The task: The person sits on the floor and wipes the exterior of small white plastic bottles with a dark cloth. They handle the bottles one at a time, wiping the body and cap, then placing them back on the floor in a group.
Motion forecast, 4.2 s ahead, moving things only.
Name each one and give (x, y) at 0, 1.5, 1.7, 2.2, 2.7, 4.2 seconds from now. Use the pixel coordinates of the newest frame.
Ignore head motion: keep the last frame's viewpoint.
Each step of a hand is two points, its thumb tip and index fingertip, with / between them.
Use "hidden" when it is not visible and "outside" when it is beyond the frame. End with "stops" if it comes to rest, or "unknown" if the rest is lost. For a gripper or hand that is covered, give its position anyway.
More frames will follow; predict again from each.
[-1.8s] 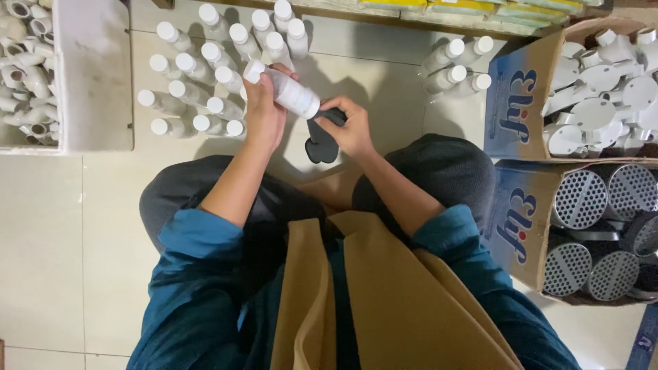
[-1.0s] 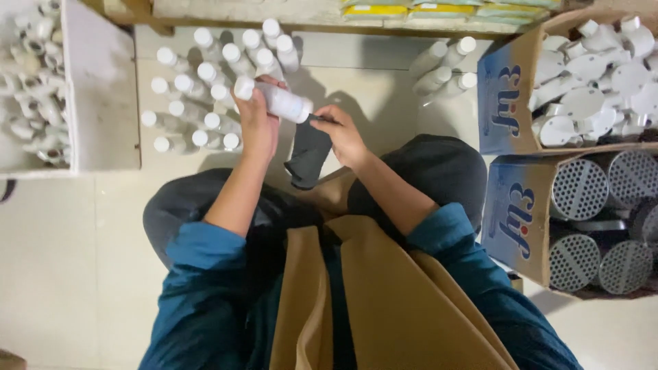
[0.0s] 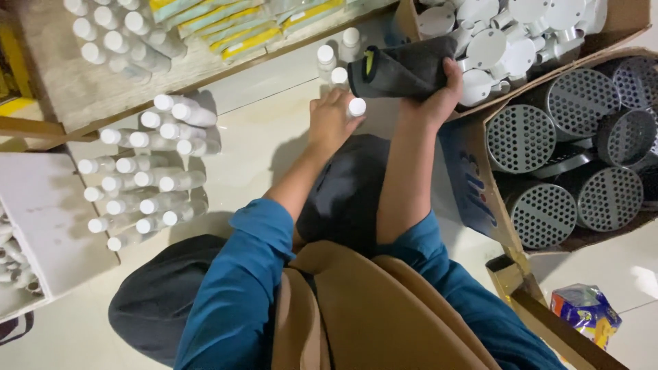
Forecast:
dark cloth: (403, 70) (276, 160) (271, 167) (258, 134) (241, 155) (245, 152)
small white plastic bottle: (352, 109) (333, 113) stops
small white plastic bottle: (198, 147) (196, 153) (197, 155) (228, 164) stops
left hand: (361, 118)/(355, 96) (213, 162)/(182, 144) (206, 157)/(188, 147) (236, 165)/(224, 157) (236, 167)/(229, 156) (230, 157)/(223, 150)
right hand: (447, 63)/(445, 64) (259, 123)/(271, 117) (250, 147)/(268, 135) (262, 117)/(264, 109) (236, 164)/(225, 165) (240, 142)/(228, 137)

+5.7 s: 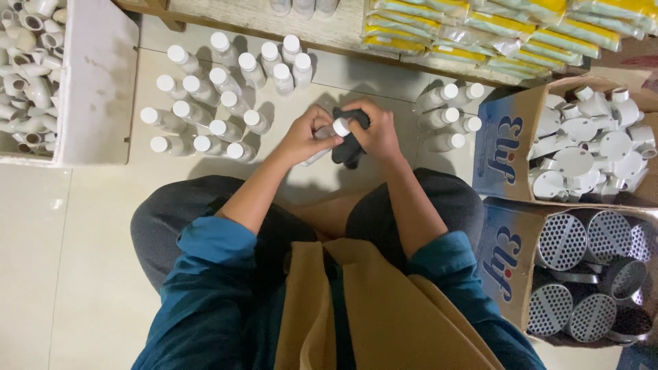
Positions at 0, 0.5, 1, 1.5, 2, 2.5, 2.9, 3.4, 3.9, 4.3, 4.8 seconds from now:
dark cloth: (351, 139) (353, 131) (344, 135) (346, 130) (344, 128) (357, 123) (328, 176) (337, 138) (338, 142) (333, 145) (327, 147)
small white plastic bottle: (326, 138) (327, 134) (320, 132) (323, 136) (322, 137) (342, 144) (345, 142) (302, 119) (313, 120) (309, 115) (310, 109)
left hand: (341, 141)/(331, 123) (340, 138)/(339, 119) (327, 115)/(322, 105) (328, 119)/(325, 100) (313, 108)/(325, 99) (339, 137)/(345, 116) (332, 131)/(340, 110) (312, 108)/(295, 107) (316, 111)/(301, 110) (302, 103)/(291, 106) (291, 96)/(287, 101)
right hand: (353, 116)/(343, 109) (358, 117)/(348, 109) (349, 124)/(341, 115) (342, 124)/(336, 120) (346, 121)/(340, 110) (348, 120)/(347, 111) (342, 134)/(331, 131) (338, 126)/(344, 115) (344, 123)/(345, 113) (334, 127)/(337, 120) (328, 127)/(332, 121)

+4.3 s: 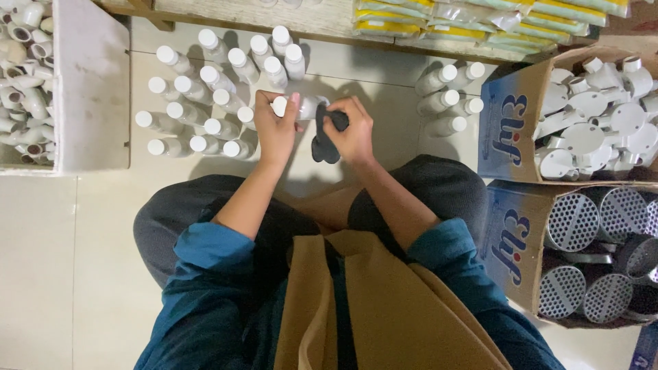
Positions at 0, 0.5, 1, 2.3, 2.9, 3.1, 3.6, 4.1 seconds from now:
dark cloth: (327, 136) (321, 138) (330, 134) (344, 120) (312, 154) (314, 164) (321, 157) (330, 130)
small white plastic bottle: (300, 107) (301, 101) (300, 100) (287, 99) (289, 105) (286, 109) (282, 116) (303, 125)
left hand: (291, 94)/(281, 99) (280, 88)/(277, 93) (272, 88)/(276, 81) (268, 81)/(269, 58) (269, 86)/(274, 64) (267, 87)/(277, 66) (267, 87)/(276, 86) (294, 93)/(311, 89)
right hand: (327, 117)/(330, 109) (321, 118)/(324, 111) (343, 104)/(344, 99) (335, 114)/(339, 111) (307, 146)/(309, 144) (316, 140)/(318, 138) (319, 135)/(318, 128) (332, 115)/(334, 112)

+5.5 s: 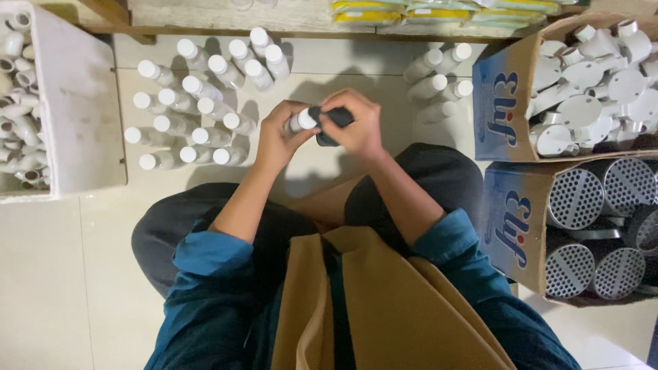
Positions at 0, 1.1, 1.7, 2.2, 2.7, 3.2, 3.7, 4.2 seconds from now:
dark cloth: (333, 123) (446, 92) (356, 110) (329, 127) (331, 130) (317, 116) (344, 105) (313, 117)
small white plastic bottle: (299, 122) hidden (422, 112) stops
small white plastic bottle: (260, 76) (260, 76) (260, 76) (275, 94) (297, 137) (302, 127) stops
left hand: (323, 128)/(312, 109) (432, 104)/(423, 97) (266, 90)/(251, 50) (270, 97)/(270, 85) (299, 142)/(295, 128) (302, 130)/(299, 117) (311, 133)/(301, 115) (311, 127)/(301, 114)
right hand: (319, 115)/(322, 109) (480, 61)/(488, 63) (375, 69)/(354, 87) (331, 112)/(337, 105) (323, 112)/(350, 95) (311, 125)/(323, 115) (342, 73)/(368, 73) (317, 123)/(303, 113)

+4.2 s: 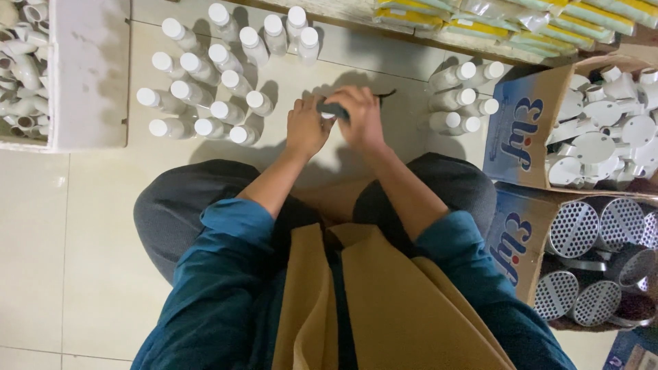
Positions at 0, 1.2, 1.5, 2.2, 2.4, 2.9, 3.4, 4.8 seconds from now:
dark cloth: (337, 109) (345, 101) (343, 96) (356, 105) (364, 101) (350, 152) (333, 132) (337, 131)
small white plastic bottle: (326, 116) (320, 112) (314, 110) (332, 113) (351, 120) (343, 119) (309, 103) (320, 87)
left hand: (331, 118)/(323, 103) (311, 84)/(322, 89) (296, 85)/(310, 92) (343, 107)/(339, 85) (346, 113)/(349, 92) (341, 107)/(340, 86) (320, 92)/(306, 96) (329, 89)/(319, 68)
right hand: (339, 116)/(328, 103) (343, 103)/(333, 101) (330, 115)/(319, 120) (357, 103)/(346, 97) (354, 103)/(353, 91) (337, 115)/(333, 113) (334, 104)/(340, 93) (332, 110)/(339, 103)

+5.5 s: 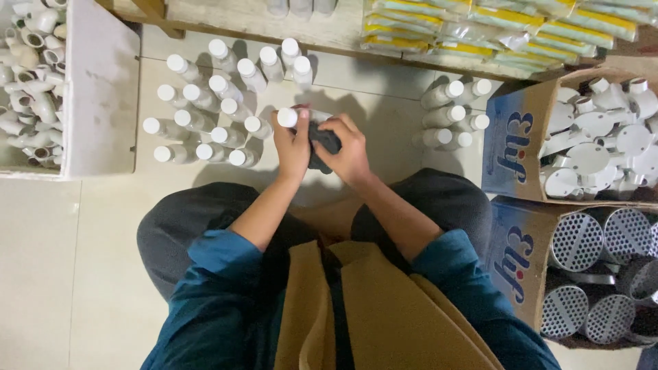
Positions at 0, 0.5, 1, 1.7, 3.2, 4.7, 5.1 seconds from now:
dark cloth: (323, 146) (323, 147) (339, 134) (338, 143) (330, 150) (319, 163) (325, 153)
small white plastic bottle: (301, 117) (299, 116) (307, 118) (301, 107) (294, 120) (284, 108) (286, 111)
left hand: (307, 111)/(297, 116) (302, 112)/(291, 116) (321, 117)/(313, 102) (299, 107)/(290, 85) (276, 100)/(282, 75) (254, 93)/(266, 85) (257, 95)/(272, 87)
right hand: (315, 141)/(320, 128) (319, 134)/(324, 120) (334, 122)/(334, 109) (339, 127)/(339, 114) (327, 144)/(322, 136) (313, 148)/(316, 137) (321, 142)/(323, 134)

